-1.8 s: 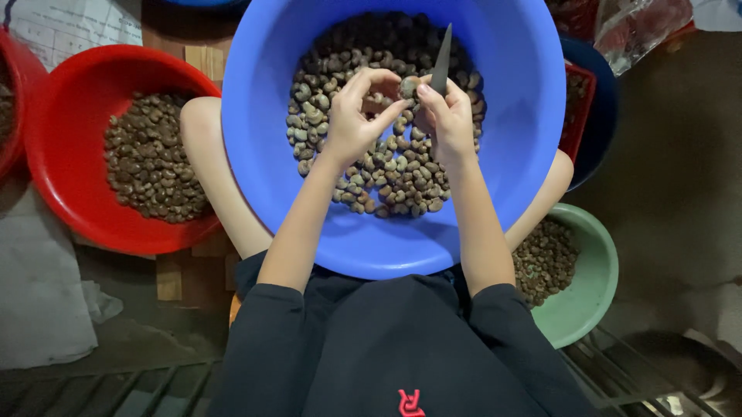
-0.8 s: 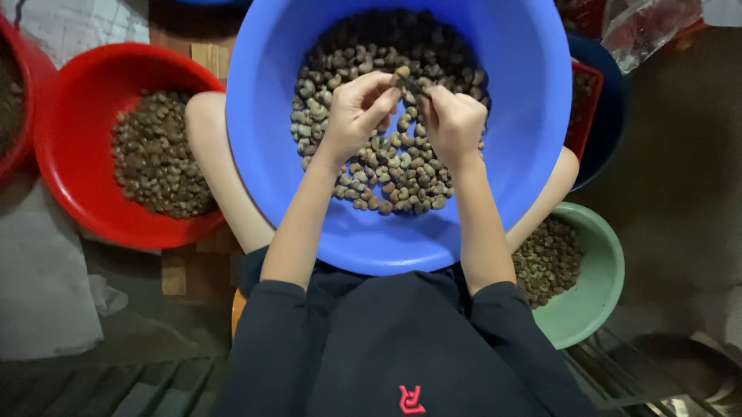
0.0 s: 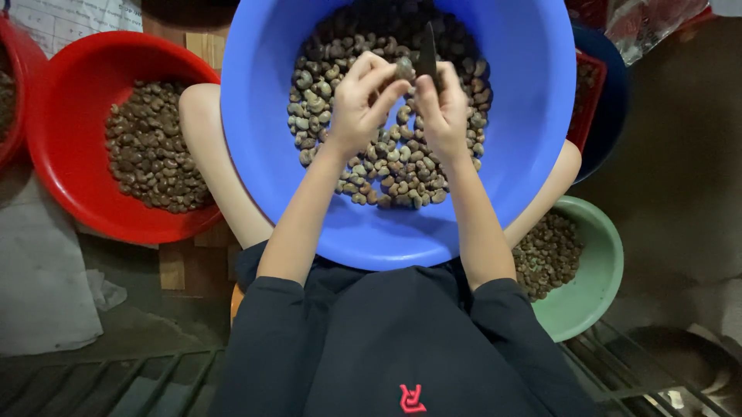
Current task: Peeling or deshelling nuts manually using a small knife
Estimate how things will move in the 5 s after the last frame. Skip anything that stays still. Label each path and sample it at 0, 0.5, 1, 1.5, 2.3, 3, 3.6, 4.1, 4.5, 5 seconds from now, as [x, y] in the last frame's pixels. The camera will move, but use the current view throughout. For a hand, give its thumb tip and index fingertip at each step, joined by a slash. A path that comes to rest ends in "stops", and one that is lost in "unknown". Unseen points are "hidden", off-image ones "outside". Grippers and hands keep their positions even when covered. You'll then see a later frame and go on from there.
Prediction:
small dark knife: [428, 60] [430, 63] [619, 66] [619, 69] [437, 62] [429, 67] [428, 81] [446, 62] [424, 67] [437, 71]
cashew nut: hidden hidden hidden hidden [424, 85] [407, 69] [403, 65] [425, 81] [401, 63] [417, 102]
left hand: [405, 84]/[409, 73] [402, 88]/[406, 77] [421, 99]/[411, 114] [463, 147]/[462, 138] [419, 98]/[426, 75] [403, 79]/[412, 69] [397, 76]/[408, 72] [418, 97]/[415, 80] [398, 80]/[395, 60] [411, 114]/[418, 96]
right hand: [422, 80]/[415, 74] [430, 67]/[446, 80] [589, 61]/[626, 52] [596, 56]/[612, 49] [422, 88]/[428, 73] [433, 79]/[440, 84] [429, 85]/[435, 92] [427, 76]/[425, 86] [433, 77]/[441, 83] [428, 93]/[421, 94]

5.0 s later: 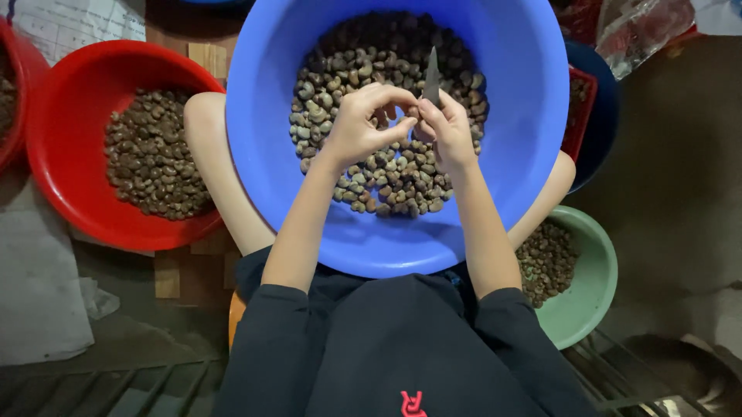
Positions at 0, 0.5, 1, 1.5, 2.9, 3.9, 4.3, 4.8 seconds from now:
small dark knife: [432, 82] [422, 85] [470, 73] [605, 78] [451, 78] [447, 85] [424, 96] [438, 81]
cashew nut: [414, 112] [403, 85] [438, 98] hidden hidden hidden hidden hidden
cashew nut: hidden hidden hidden hidden [424, 85] [424, 103] [405, 81] [420, 106]
left hand: [408, 123]/[414, 106] [398, 100]/[407, 92] [429, 108]/[432, 103] [421, 127]/[406, 107] [416, 95]/[424, 82] [419, 116]/[418, 99] [404, 93]/[401, 77] [411, 121]/[417, 104]
right hand: [424, 103]/[417, 104] [426, 92]/[426, 95] [441, 91]/[445, 86] [601, 72]/[635, 85] [436, 96]/[435, 94] [428, 95]/[429, 106] [428, 105]/[427, 93] [427, 104]/[423, 102]

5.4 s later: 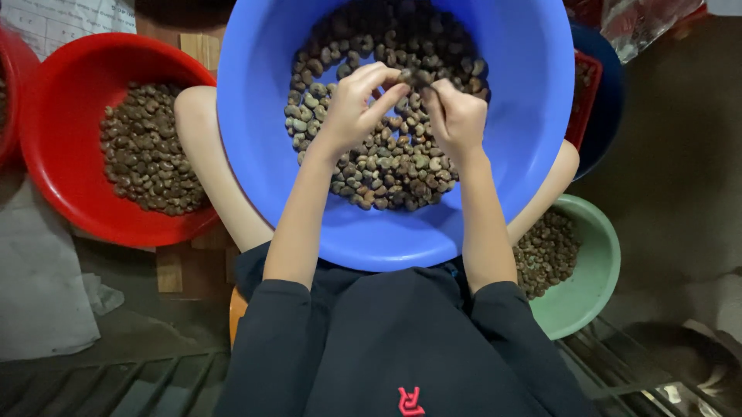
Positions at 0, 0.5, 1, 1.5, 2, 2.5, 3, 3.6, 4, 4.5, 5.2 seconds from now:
small dark knife: [425, 83] [435, 70] [629, 100] [473, 64] [455, 68] [433, 84] [460, 68] [431, 89] [442, 76] [453, 72] [474, 74]
cashew nut: [408, 76] [427, 105] [588, 61] hidden hidden hidden hidden hidden hidden hidden hidden
cashew nut: hidden hidden hidden [400, 85] [427, 79] [407, 72] [430, 90] [417, 83] [429, 101] [429, 103] [439, 98]
left hand: [404, 88]/[407, 82] [423, 118]/[426, 106] [425, 127]/[433, 105] [426, 78]/[423, 61] [421, 94]/[427, 72] [403, 84]/[402, 63] [418, 106]/[410, 91] [415, 96]/[419, 96] [427, 117]/[423, 108] [428, 114]/[438, 89] [432, 112]/[431, 101]
right hand: [428, 88]/[425, 91] [438, 84]/[433, 80] [626, 80]/[641, 76] [440, 81]/[459, 65] [436, 84]/[434, 77] [438, 92]/[440, 82] [438, 93]/[433, 82] [432, 95]/[425, 107] [443, 90]/[437, 113] [440, 97]/[424, 97] [467, 86]/[452, 83]

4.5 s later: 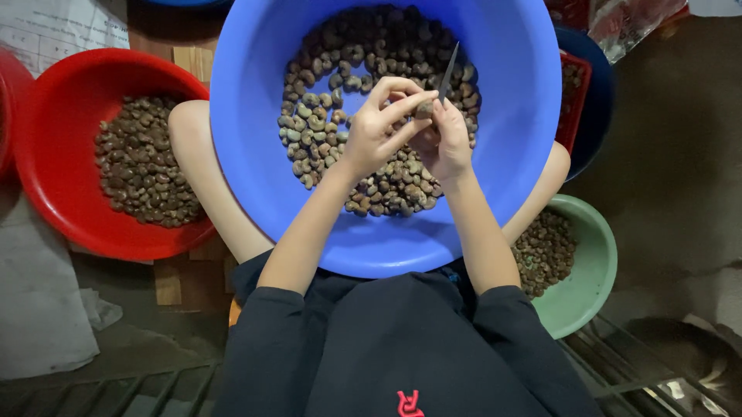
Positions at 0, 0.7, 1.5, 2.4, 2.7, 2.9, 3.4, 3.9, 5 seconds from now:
small dark knife: [448, 78] [469, 80] [584, 88] [428, 98] [452, 88] [456, 90] [421, 97] [437, 96] [461, 92]
cashew nut: hidden hidden hidden [417, 82] [430, 117] [426, 114] [403, 88] [419, 118] [424, 105]
left hand: [424, 120]/[433, 95] [428, 118]/[427, 106] [425, 142]/[425, 137] [409, 90]/[418, 85] [425, 129]/[428, 114] [427, 129]/[426, 109] [407, 99]/[406, 83] [421, 126]/[421, 111] [418, 121]/[419, 107]
right hand: [436, 103]/[420, 102] [462, 91]/[447, 88] [567, 88]/[603, 84] [434, 109]/[431, 113] [441, 100]/[436, 110] [438, 103]/[433, 111] [427, 108]/[427, 104] [425, 108]/[418, 112] [439, 96]/[450, 85]

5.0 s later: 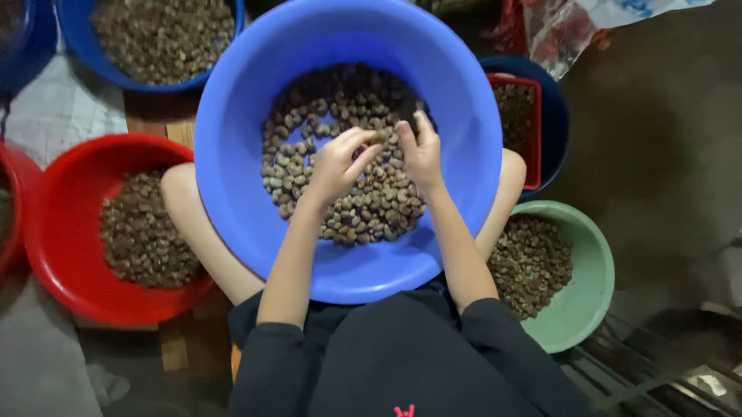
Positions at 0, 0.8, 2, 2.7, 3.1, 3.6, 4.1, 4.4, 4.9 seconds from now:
small dark knife: [417, 120] [507, 86] [373, 113] [399, 97] [409, 103] [389, 108] [398, 104] [395, 105] [388, 114]
cashew nut: hidden hidden [346, 108] [379, 124] [369, 112] [363, 110] [378, 136] [373, 121] [364, 114]
left hand: [378, 150]/[378, 138] [415, 184]/[414, 177] [350, 116]/[346, 100] [380, 137]/[370, 129] [362, 121]/[375, 121] [362, 124]/[365, 112] [377, 147]/[372, 132] [376, 136]/[375, 116] [362, 127]/[363, 116]
right hand: [398, 126]/[408, 116] [497, 72]/[527, 57] [386, 122]/[386, 122] [387, 121]/[383, 119] [402, 118]/[396, 125] [395, 118]/[396, 116] [390, 124]/[388, 126] [385, 125]/[377, 118] [383, 123]/[383, 118]

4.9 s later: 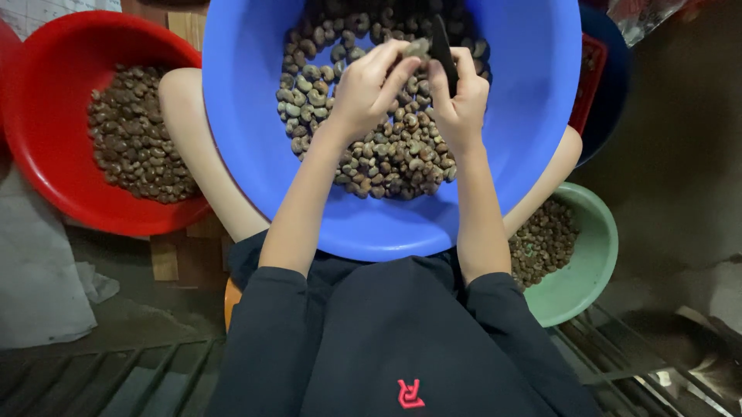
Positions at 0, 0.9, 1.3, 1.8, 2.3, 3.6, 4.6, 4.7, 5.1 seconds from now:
small dark knife: [443, 54] [645, 63] [661, 73] [657, 69] [622, 55] [463, 39] [476, 44] [489, 42] [495, 49]
cashew nut: [416, 49] [632, 42] hidden hidden hidden hidden hidden hidden hidden
cashew nut: hidden hidden hidden hidden hidden [436, 28] [450, 78] [456, 70] [457, 65]
left hand: [411, 65]/[413, 51] [466, 162]/[446, 149] [451, 154]/[471, 154] [373, 46]/[358, 48] [444, 85]/[446, 76] [429, 43]/[435, 22] [447, 84]/[455, 63] [451, 89]/[450, 64] [448, 77]/[460, 71]
right hand: [434, 65]/[434, 58] [630, 71]/[676, 55] [641, 59]/[656, 53] [632, 51]/[651, 47] [595, 40]/[617, 35] [476, 58]/[479, 60] [460, 62]/[449, 72] [469, 57]/[457, 61] [469, 64]/[466, 61]

